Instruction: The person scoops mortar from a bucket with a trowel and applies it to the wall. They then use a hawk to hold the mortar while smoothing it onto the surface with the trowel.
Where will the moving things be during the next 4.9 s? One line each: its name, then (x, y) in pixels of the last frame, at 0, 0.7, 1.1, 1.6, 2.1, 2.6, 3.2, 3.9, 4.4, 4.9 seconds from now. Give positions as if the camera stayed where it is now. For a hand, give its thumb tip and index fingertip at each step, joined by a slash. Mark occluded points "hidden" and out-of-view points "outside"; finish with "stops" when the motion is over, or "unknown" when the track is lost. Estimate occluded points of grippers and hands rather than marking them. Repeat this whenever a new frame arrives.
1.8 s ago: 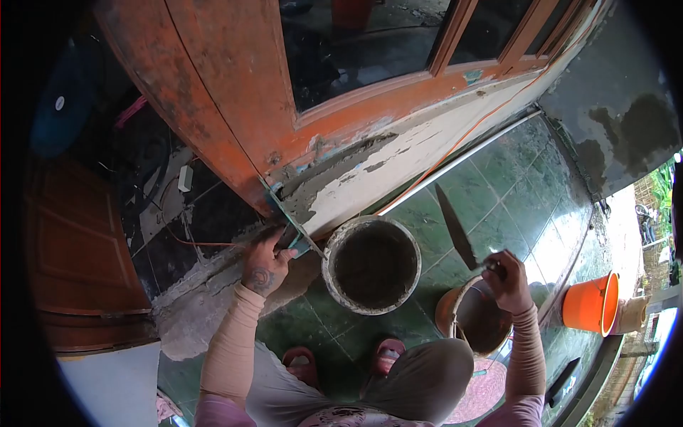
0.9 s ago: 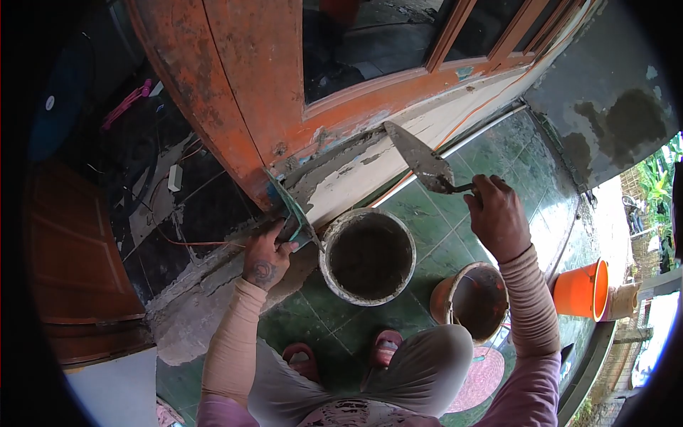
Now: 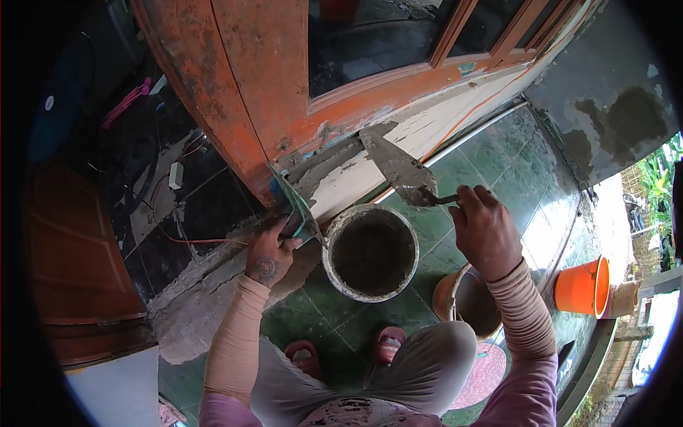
pointed steel trowel with wooden handle: (409, 178) (390, 188) (378, 194) (356, 207) (382, 189) (431, 166) (403, 182) (369, 169) (358, 166) (419, 141)
right hand: (455, 212)/(462, 199) (444, 221)/(450, 208) (438, 225)/(440, 215) (422, 243)/(417, 220) (445, 226)/(439, 207) (472, 200)/(476, 188) (448, 224)/(454, 212) (351, 213)/(361, 212) (340, 210)/(349, 209) (408, 185)/(412, 180)

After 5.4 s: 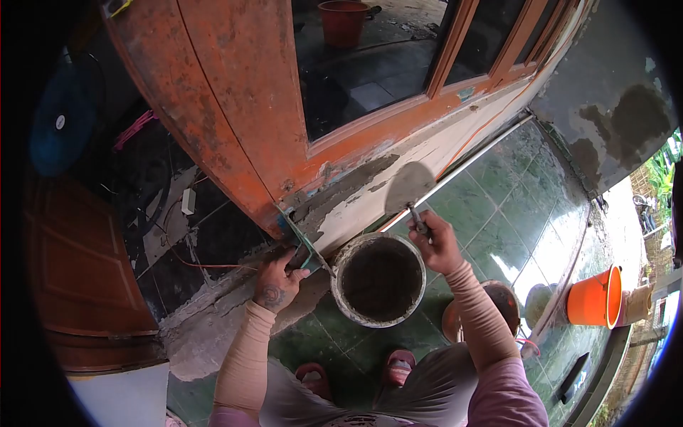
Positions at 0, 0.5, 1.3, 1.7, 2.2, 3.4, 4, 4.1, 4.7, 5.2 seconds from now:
pointed steel trowel with wooden handle: (409, 190) (403, 198) (347, 203) (356, 197) (368, 186) (427, 218) (413, 281) (415, 284) (426, 305) (436, 299)
right hand: (409, 234)/(414, 223) (420, 229)/(412, 227) (377, 221)/(379, 216) (383, 214)/(385, 210) (392, 206)/(394, 204) (454, 238)/(452, 247) (441, 291)/(444, 304) (440, 296)/(443, 308) (452, 322)/(458, 318) (464, 318)/(470, 311)

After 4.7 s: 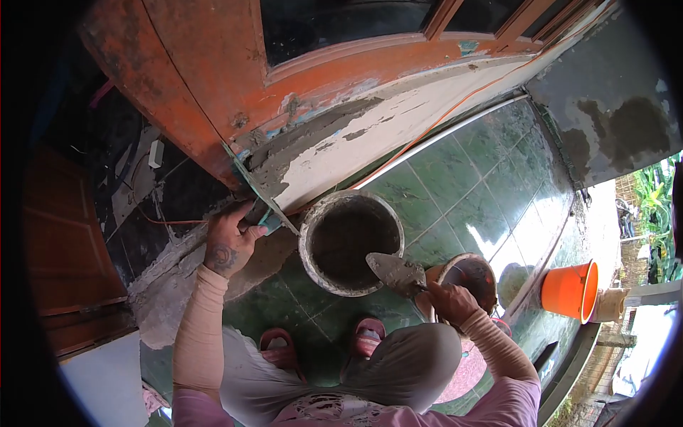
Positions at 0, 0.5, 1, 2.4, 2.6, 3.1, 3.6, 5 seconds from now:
pointed steel trowel with wooden handle: (400, 274) (412, 269) (393, 262) (406, 164) (395, 162) (376, 172) (392, 161) (356, 184)
right hand: (428, 296)/(434, 292) (442, 294)/(449, 286) (426, 296)/(429, 287) (439, 222)/(447, 218) (434, 221)/(443, 218) (418, 231)/(433, 227) (435, 219)/(446, 216) (408, 239)/(421, 235)

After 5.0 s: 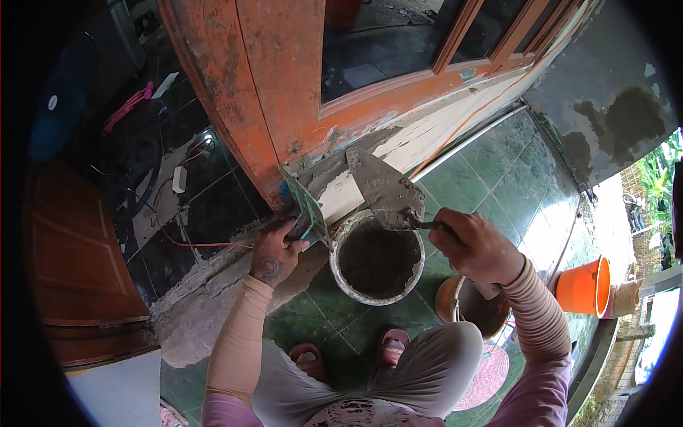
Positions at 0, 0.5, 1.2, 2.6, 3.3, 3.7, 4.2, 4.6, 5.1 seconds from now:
pointed steel trowel with wooden handle: (391, 197) (372, 210) (378, 206) (380, 204) (379, 207) (376, 208) (379, 206) (401, 200) (414, 207)
right hand: (435, 238)/(444, 234) (417, 252)/(424, 243) (419, 253)/(430, 242) (424, 250)/(433, 241) (423, 250)/(432, 243) (420, 252)/(428, 242) (423, 252)/(432, 243) (435, 263)/(437, 257) (427, 253)/(430, 251)

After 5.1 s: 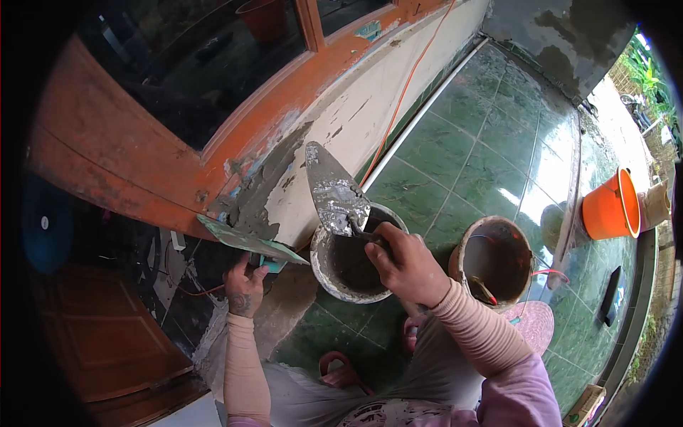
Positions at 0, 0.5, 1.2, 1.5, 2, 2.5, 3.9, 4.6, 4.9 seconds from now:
pointed steel trowel with wooden handle: (340, 203) (353, 194) (311, 206) (306, 204) (298, 195) (293, 187) (312, 183) (294, 186) (308, 180)
right hand: (370, 248)/(378, 243) (383, 240)/(391, 236) (361, 210)/(356, 200) (359, 194)/(344, 191) (347, 186)/(333, 183) (346, 177)/(328, 174) (364, 178)/(359, 171) (342, 181)/(337, 175) (359, 177)/(355, 168)

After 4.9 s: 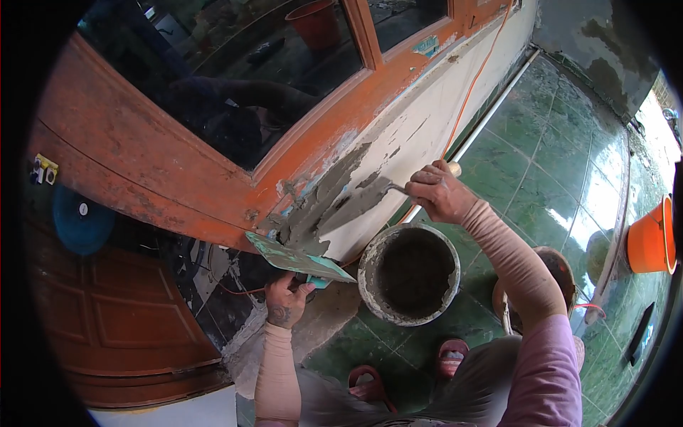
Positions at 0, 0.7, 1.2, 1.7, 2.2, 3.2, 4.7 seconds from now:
pointed steel trowel with wooden handle: (363, 201) (357, 201) (345, 215) (362, 206) (341, 214) stops
right hand: (414, 202)/(411, 193) (406, 201)/(401, 193) (395, 210)/(391, 205) (413, 201)/(408, 194) (392, 211)/(388, 202) (389, 214)/(387, 206) (386, 227)/(382, 216)

